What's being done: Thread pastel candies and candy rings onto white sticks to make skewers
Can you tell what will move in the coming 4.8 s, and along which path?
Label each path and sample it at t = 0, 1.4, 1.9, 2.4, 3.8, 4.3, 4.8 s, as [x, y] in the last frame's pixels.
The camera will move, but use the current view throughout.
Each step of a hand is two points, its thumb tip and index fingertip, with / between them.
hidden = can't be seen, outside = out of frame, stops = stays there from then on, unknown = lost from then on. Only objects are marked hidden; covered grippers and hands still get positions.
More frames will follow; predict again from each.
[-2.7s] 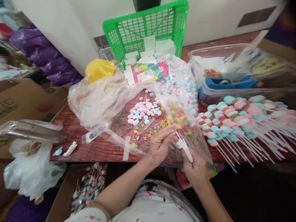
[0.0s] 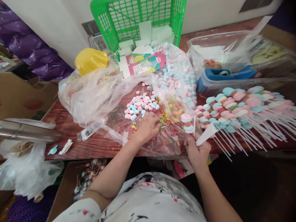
bundle of white sticks: hidden [211, 136] [205, 147] [191, 148] [180, 157] [180, 148] [198, 133]
white candy skewer stick: hidden [190, 133] [195, 142] [184, 140] [181, 145] [171, 142] [181, 129]
pink pastel candy: hidden [181, 124] [188, 133] [179, 134] [172, 136] [164, 137] [177, 122]
green candy ring: hidden hidden hidden [174, 131] [166, 135] [172, 126] [175, 118]
left hand: [160, 124]/[160, 125] [179, 123]/[173, 114] [175, 146]/[179, 149] [175, 133]/[179, 130] [170, 127]/[172, 122] [159, 129]/[165, 135] [145, 118]/[147, 116]

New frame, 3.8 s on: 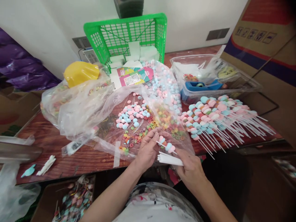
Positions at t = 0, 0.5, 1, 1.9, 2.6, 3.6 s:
bundle of white sticks: [170, 160] [170, 152] [184, 137] [164, 154] [165, 155] [163, 153]
white candy skewer stick: [170, 149] [161, 148] [170, 134] [159, 144] [160, 144] [161, 142]
pink pastel candy: [162, 141] [155, 143] [166, 128] [152, 140] [153, 139] [154, 137]
green candy ring: [156, 141] [161, 131] [164, 125] [148, 138] [149, 138] [150, 135]
left hand: [159, 132]/[161, 128] [149, 135]/[156, 140] [137, 126]/[139, 124] [146, 134]/[145, 125] [143, 136]/[141, 128] [146, 131]/[144, 124]
right hand: [178, 157]/[169, 149] [167, 154]/[162, 150] [172, 140]/[169, 137] [172, 153]/[161, 144] [172, 154]/[161, 145] [173, 153]/[162, 142]

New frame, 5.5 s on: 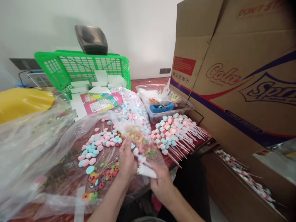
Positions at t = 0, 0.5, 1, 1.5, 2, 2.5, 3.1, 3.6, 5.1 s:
bundle of white sticks: [147, 171] [151, 166] [154, 162] [159, 168] [147, 179] [141, 190] [140, 176] [149, 168] [145, 183]
white candy skewer stick: [141, 158] [149, 155] [158, 152] stops
white candy skewer stick: hidden hidden [141, 159] [143, 159] [134, 165] [136, 170] [134, 167] [139, 161] [135, 170]
blue pastel candy: hidden hidden hidden hidden [120, 156] [121, 159] [127, 162] [142, 163] [139, 170]
left hand: [131, 136]/[136, 143] [134, 180]/[139, 180] [91, 175]/[96, 174] [96, 159]/[99, 154] [123, 160]/[121, 153] [124, 162]/[121, 156] [130, 167]/[130, 163] [122, 176]/[124, 170] [120, 164]/[121, 164]

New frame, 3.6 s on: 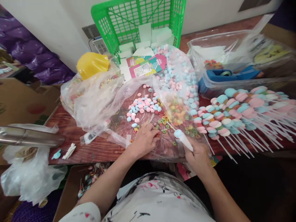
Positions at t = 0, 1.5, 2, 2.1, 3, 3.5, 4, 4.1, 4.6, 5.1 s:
bundle of white sticks: [186, 142] [179, 153] [172, 153] [174, 153] [184, 150] [179, 151] [175, 152] [174, 152] [171, 152] [169, 151]
white candy skewer stick: [176, 131] [171, 137] [168, 138] [169, 139] [176, 137] [172, 138] [169, 140] [168, 140] [167, 140] [163, 137]
blue pastel candy: [179, 134] [174, 139] [169, 139] [170, 139] [179, 140] [174, 140] [172, 141] [171, 142] [170, 142] [167, 139]
red candy ring: hidden [159, 127] [161, 129] [161, 128] [176, 137] [172, 138] [169, 139] [169, 140] [167, 140] [164, 137]
blue pastel candy: hidden hidden hidden hidden hidden hidden hidden hidden [128, 120] [149, 129]
left hand: [157, 137]/[159, 133] [158, 128]/[158, 127] [162, 131]/[159, 130] [161, 128]/[158, 128] [134, 128]/[137, 124] [129, 122]/[131, 124] [129, 118]/[131, 119] [129, 119]/[132, 118] [129, 121]/[133, 118] [147, 128]/[149, 124]
right hand: [187, 144]/[179, 137] [187, 149]/[176, 139] [182, 153]/[170, 143] [181, 152]/[169, 142] [186, 149]/[178, 140] [185, 149]/[175, 141] [184, 150]/[174, 142] [184, 150]/[173, 142] [182, 150]/[171, 142] [179, 149]/[166, 139]

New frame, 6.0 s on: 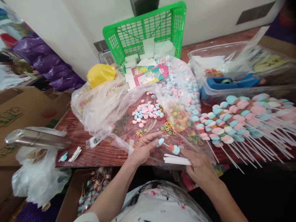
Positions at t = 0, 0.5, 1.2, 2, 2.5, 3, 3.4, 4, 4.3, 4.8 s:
bundle of white sticks: [177, 160] [175, 165] [175, 168] [191, 150] [193, 148] [187, 152] [184, 152] [189, 153] [184, 161] [181, 160]
white candy skewer stick: [171, 147] [170, 151] [175, 155] [181, 139] [182, 140] [179, 142] [178, 143] [179, 143] [174, 147] [175, 147]
blue pastel candy: [176, 150] [175, 153] [173, 155] [183, 142] [185, 144] [182, 145] [182, 146] [182, 145] [178, 150] [178, 150]
red candy ring: [172, 148] [171, 152] [176, 147] [182, 140] [184, 141] [181, 142] [179, 143] [177, 147] stops
blue pastel candy: [160, 142] [159, 148] [169, 143] [179, 137] [180, 137] [176, 139] [175, 140] [176, 140] [171, 144] [171, 144]
left hand: [160, 141]/[163, 134] [162, 146]/[167, 142] [172, 152]/[180, 142] [159, 135]/[157, 135] [153, 131]/[155, 133] [155, 136]/[155, 139] [157, 140]/[160, 139] unknown
right hand: [190, 161]/[176, 153] [190, 162]/[177, 154] [182, 166]/[172, 159] [192, 153]/[183, 145] [191, 151]/[184, 149] [191, 156]/[182, 150] [192, 157]/[181, 150] [191, 156]/[182, 151] [190, 162]/[178, 152] [190, 162]/[177, 152]

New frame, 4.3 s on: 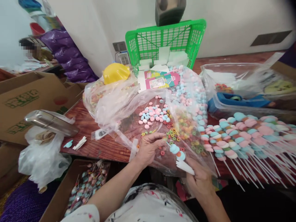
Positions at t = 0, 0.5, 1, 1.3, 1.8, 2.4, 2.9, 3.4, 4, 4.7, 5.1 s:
bundle of white sticks: [185, 167] [183, 166] [184, 166] [185, 166] [185, 163] [205, 160] [187, 164] [185, 164] [179, 164] [178, 161] [178, 167]
white candy skewer stick: [178, 152] [178, 153] [176, 152] [177, 152] [179, 153] [192, 149] [180, 151] [179, 151] [176, 151] stops
blue pastel candy: [181, 156] [181, 156] [179, 156] [180, 156] [180, 155] [194, 151] [183, 153] [182, 153] [178, 154] [181, 153] [178, 153]
red candy ring: [179, 154] [179, 153] [177, 154] [178, 153] [184, 152] [193, 150] [181, 152] [180, 152] [176, 152] stops
blue pastel candy: [174, 149] [175, 149] [173, 149] [173, 149] [177, 151] [191, 145] [178, 148] [177, 148] [173, 149] [176, 147] [174, 147]
green candy ring: [166, 139] [168, 142] [169, 143] [168, 144] [178, 143] [188, 141] [174, 145] [173, 145] [169, 145] [171, 143] [172, 141]
pink pastel candy: hidden hidden hidden hidden hidden hidden [147, 125] [147, 126] [148, 128] [168, 135] [169, 134]
left hand: [166, 142]/[166, 137] [166, 142]/[166, 139] [168, 143]/[171, 140] [168, 145]/[171, 141] [172, 153]/[178, 148] [148, 128]/[149, 126] [146, 124]/[145, 125] [147, 125]/[145, 128] [149, 128]/[148, 130] [169, 140]/[168, 132] [168, 138]/[170, 134]
right hand: [191, 169]/[180, 157] [191, 169]/[180, 157] [190, 167]/[180, 157] [188, 166]/[180, 158] [187, 165]/[179, 159] [197, 162]/[190, 155] [193, 164]/[183, 153] [192, 164]/[182, 153] [189, 164]/[177, 152] [192, 167]/[181, 151] [186, 164]/[177, 154]

